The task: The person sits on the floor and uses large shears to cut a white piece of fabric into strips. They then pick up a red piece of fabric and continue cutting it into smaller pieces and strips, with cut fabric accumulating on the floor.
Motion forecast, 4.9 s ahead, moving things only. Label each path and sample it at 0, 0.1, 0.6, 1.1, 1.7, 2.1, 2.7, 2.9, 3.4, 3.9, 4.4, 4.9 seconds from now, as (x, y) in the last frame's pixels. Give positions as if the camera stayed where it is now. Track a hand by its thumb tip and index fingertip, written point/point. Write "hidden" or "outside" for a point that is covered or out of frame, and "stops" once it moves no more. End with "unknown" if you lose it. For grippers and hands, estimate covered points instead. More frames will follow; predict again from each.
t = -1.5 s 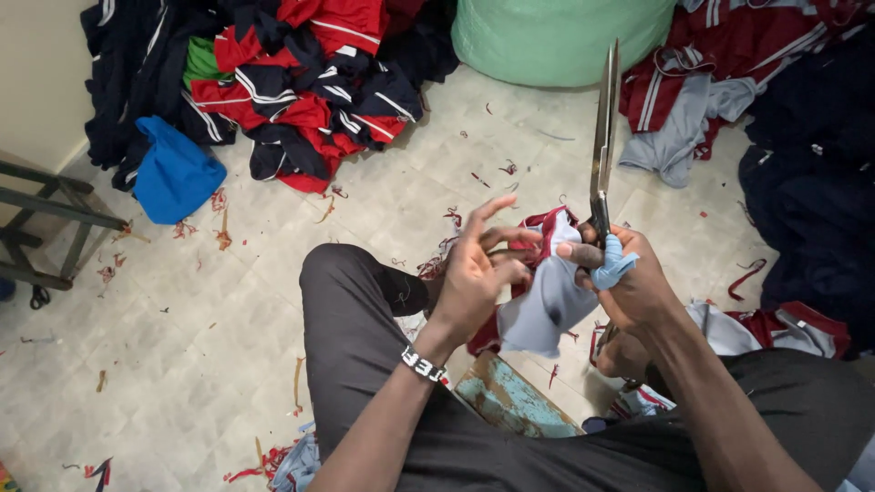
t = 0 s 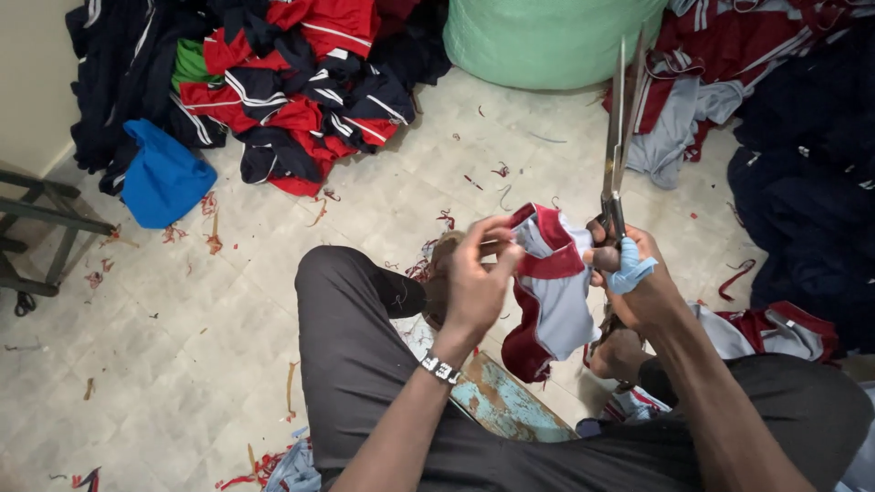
large metal shears with blue-wrapped handle: (612, 171) (603, 176) (584, 195) (535, 262) (533, 263) (567, 207) (605, 181) (590, 181) (599, 186) (518, 270) (519, 258) (648, 176)
red and light-blue fabric piece: (547, 290) (550, 288) (523, 273) (452, 231) (477, 263) (491, 242) (561, 324) (553, 310) (534, 272) (470, 209) (494, 240) (550, 285)
left hand: (518, 248)/(510, 218) (543, 241)/(534, 210) (500, 227)/(500, 227) (436, 176)/(436, 175) (442, 185)/(440, 185) (476, 204)/(476, 200) (558, 242)/(556, 230) (543, 237)/(547, 229) (513, 215)/(514, 225) (427, 171)/(436, 170) (461, 185)/(466, 189) (495, 210)/(497, 217)
right hand: (579, 254)/(594, 236) (577, 258)/(589, 239) (558, 270)/(588, 260) (568, 331)/(573, 332) (565, 317)/(574, 325) (543, 287)/(570, 277) (551, 259)/(578, 255) (550, 263)/(576, 261) (558, 252)/(586, 255) (536, 332)/(547, 338) (517, 318)/(532, 326) (595, 258)/(599, 240)

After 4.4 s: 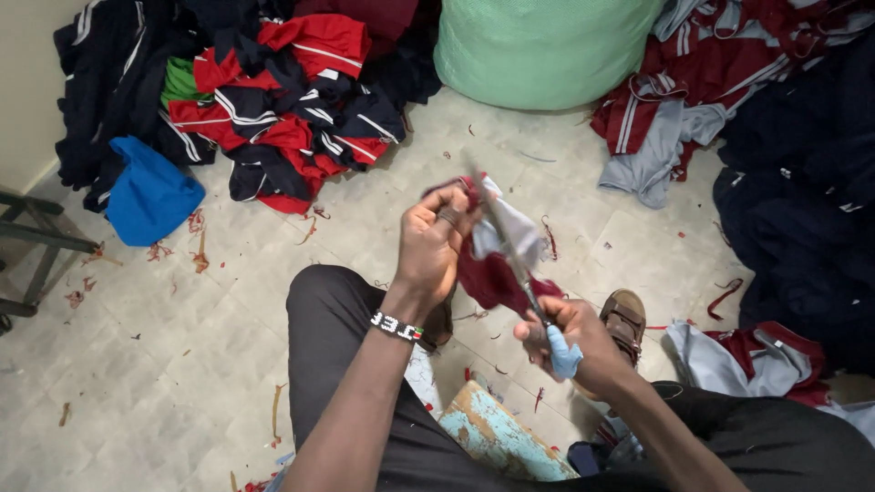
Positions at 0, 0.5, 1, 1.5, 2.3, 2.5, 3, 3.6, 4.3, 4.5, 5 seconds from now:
large metal shears with blue-wrapped handle: (517, 267) (643, 186) (684, 183) (641, 191) (700, 201) (713, 215) (725, 194) (473, 230) (483, 208) (484, 209) (492, 246)
red and light-blue fabric piece: (492, 249) (547, 293) (600, 291) (593, 316) (607, 302) (604, 286) (572, 250) (404, 267) (419, 279) (413, 282) (398, 309)
left hand: (459, 194)/(465, 199) (493, 219)/(495, 226) (553, 297)/(550, 286) (597, 257)/(598, 235) (535, 318)/(535, 274) (573, 351)/(573, 331) (463, 245)/(454, 236) (329, 292)/(333, 285) (373, 306)/(381, 317) (366, 291)/(381, 316) (344, 302)/(384, 293)
right hand: (515, 325)/(530, 334) (592, 266)/(595, 249) (659, 268)/(677, 247) (596, 299)/(609, 274) (680, 264)/(688, 273) (662, 252)/(660, 247) (646, 236)/(654, 232) (453, 289)/(476, 272) (474, 276)/(489, 274) (475, 279)/(489, 277) (499, 313)/(507, 303)

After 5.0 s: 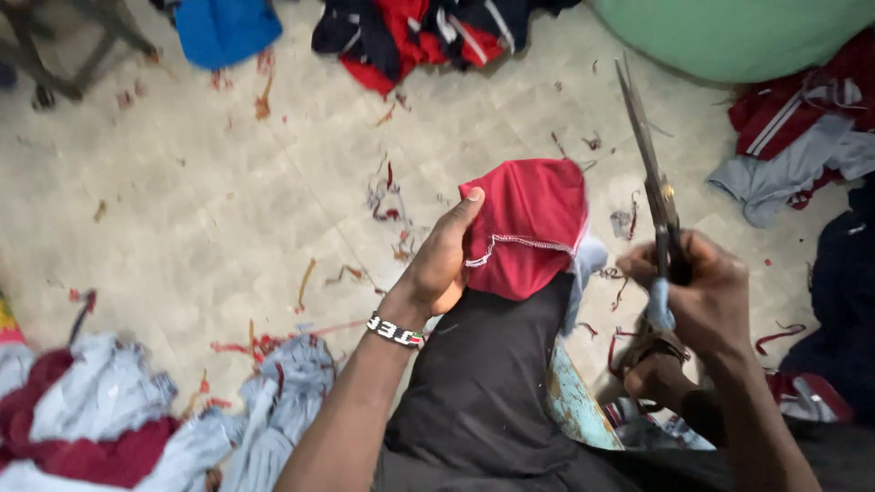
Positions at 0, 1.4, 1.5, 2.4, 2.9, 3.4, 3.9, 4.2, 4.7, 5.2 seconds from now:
large metal shears with blue-wrapped handle: (658, 194) (575, 305) (576, 306) (582, 312) (579, 312) (584, 319) (585, 324) (591, 330) (601, 420) (570, 367)
red and light-blue fabric piece: (530, 225) (562, 231) (563, 229) (570, 227) (564, 226) (570, 228) (570, 230) (569, 232) (554, 226) (559, 229)
left hand: (476, 195)/(518, 201) (508, 260)/(506, 245) (506, 255)/(504, 250) (502, 258)/(503, 250) (504, 260)/(493, 253) (501, 258)/(500, 256) (498, 259)/(511, 247) (490, 261)/(506, 258) (491, 253)/(492, 244) (496, 262)/(495, 256)
right hand: (628, 270)/(641, 263) (600, 367)/(603, 385) (606, 376)/(600, 379) (607, 376)/(608, 394) (608, 377)/(610, 397) (610, 378)/(621, 415) (610, 384)/(622, 424) (615, 391)/(628, 433) outside (606, 450)/(621, 468)

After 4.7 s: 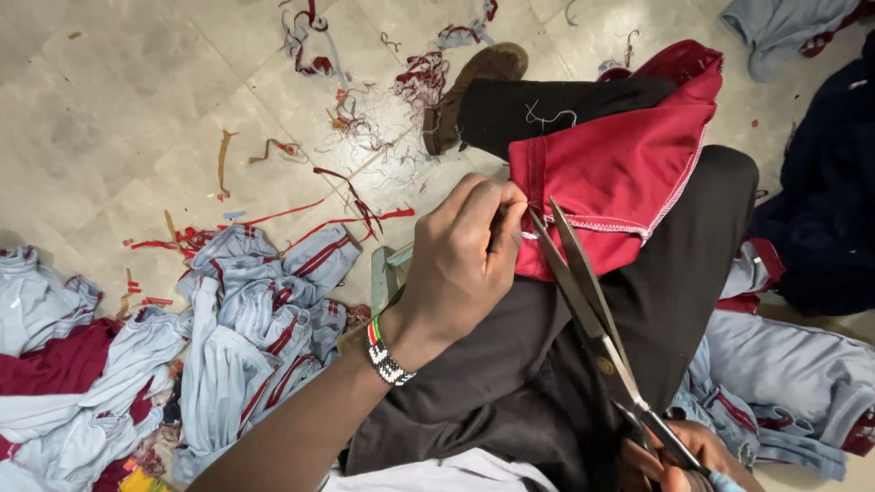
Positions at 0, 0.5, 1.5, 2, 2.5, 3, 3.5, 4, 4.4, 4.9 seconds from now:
large metal shears with blue-wrapped handle: (606, 355) (586, 316) (608, 365) (598, 369) (592, 362) (604, 353) (617, 340) (617, 342) (609, 346) (605, 342)
red and light-blue fabric piece: (622, 167) (630, 171) (636, 162) (634, 163) (639, 163) stops
left hand: (514, 209)/(520, 201) (521, 224)/(523, 222) (532, 232)/(550, 230) (526, 227)/(534, 228) (538, 238)/(551, 231) (495, 210)/(500, 211) (424, 170)/(426, 137) (558, 216)/(541, 215) (551, 214)/(536, 228) (565, 218)/(551, 216)
right hand: (708, 460)/(660, 461) (627, 426)/(634, 429) (719, 478)/(650, 450) (666, 465)/(649, 455) (695, 460)/(639, 473) (672, 467)/(630, 451) (646, 463)/(628, 446) (644, 453)/(632, 446) (637, 462)/(623, 449) (639, 457)/(622, 446)

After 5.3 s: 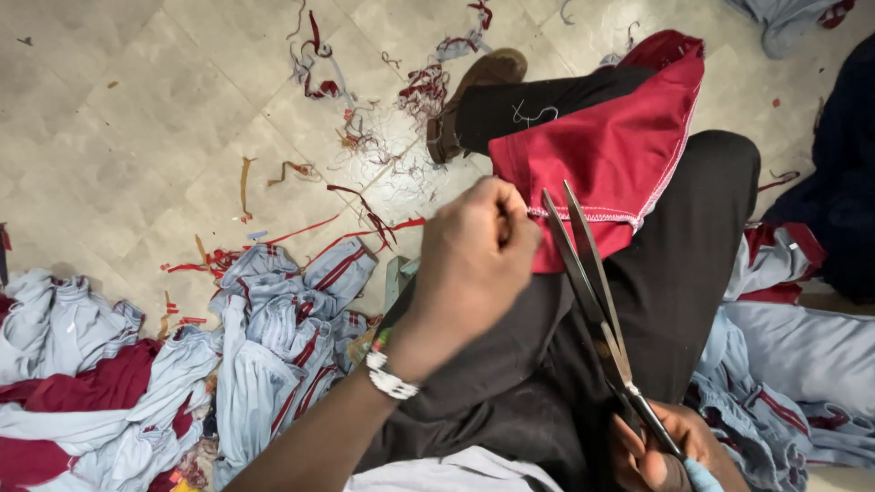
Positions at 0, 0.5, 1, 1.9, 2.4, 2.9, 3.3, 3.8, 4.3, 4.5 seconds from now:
large metal shears with blue-wrapped handle: (608, 346) (611, 355) (594, 337) (598, 345) (607, 347) (628, 330) (653, 276) (580, 163) (660, 157) (722, 142)
red and light-blue fabric piece: (606, 157) (606, 152) (605, 153) (610, 155) (602, 156) (602, 156) (602, 156) (629, 148) (597, 158) (623, 150)
left hand: (524, 227)/(516, 232) (515, 223)/(513, 223) (512, 221)/(511, 221) (505, 231)/(504, 219) (494, 213)/(507, 218) (317, 147)/(303, 171) (503, 235)/(505, 206) (348, 179)/(343, 190) (541, 256)/(547, 237) (564, 266)/(614, 220)
right hand: (693, 452)/(638, 446) (706, 464)/(651, 441) (625, 451)/(640, 444) (656, 459)/(643, 439) (657, 452)/(640, 445) (647, 441)/(644, 439) (598, 373)/(640, 375) (536, 261)/(581, 278) (559, 261)/(601, 260) (599, 251)/(635, 243)

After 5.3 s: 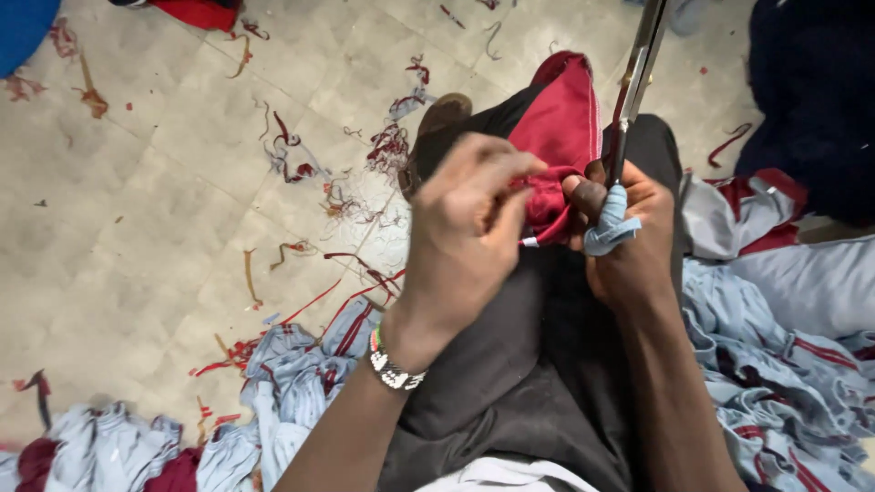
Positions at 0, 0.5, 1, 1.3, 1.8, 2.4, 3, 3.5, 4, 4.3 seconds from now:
large metal shears with blue-wrapped handle: (633, 85) (633, 89) (621, 90) (612, 91) (609, 91) (606, 98) (592, 103) (647, 244) (661, 246) (651, 247)
red and light-blue fabric piece: (558, 153) (555, 157) (545, 159) (551, 144) (549, 150) (542, 160) (539, 156) (542, 149) (532, 151) (532, 151)
left hand: (525, 187)/(542, 166) (513, 181)/(521, 191) (473, 174)/(478, 167) (552, 205)/(557, 176) (521, 187)/(530, 177) (481, 181)/(489, 193) (505, 195)/(515, 192) (491, 190)/(495, 182) (479, 183)/(482, 176) (478, 186)/(481, 178)
right hand: (568, 180)/(585, 188) (566, 183)/(584, 190) (561, 182)/(580, 190) (557, 182)/(575, 192) (551, 182)/(572, 195) (552, 183)/(571, 198) (543, 191)/(566, 205) (725, 333)/(729, 292) (744, 338)/(758, 294) (742, 328)/(750, 291)

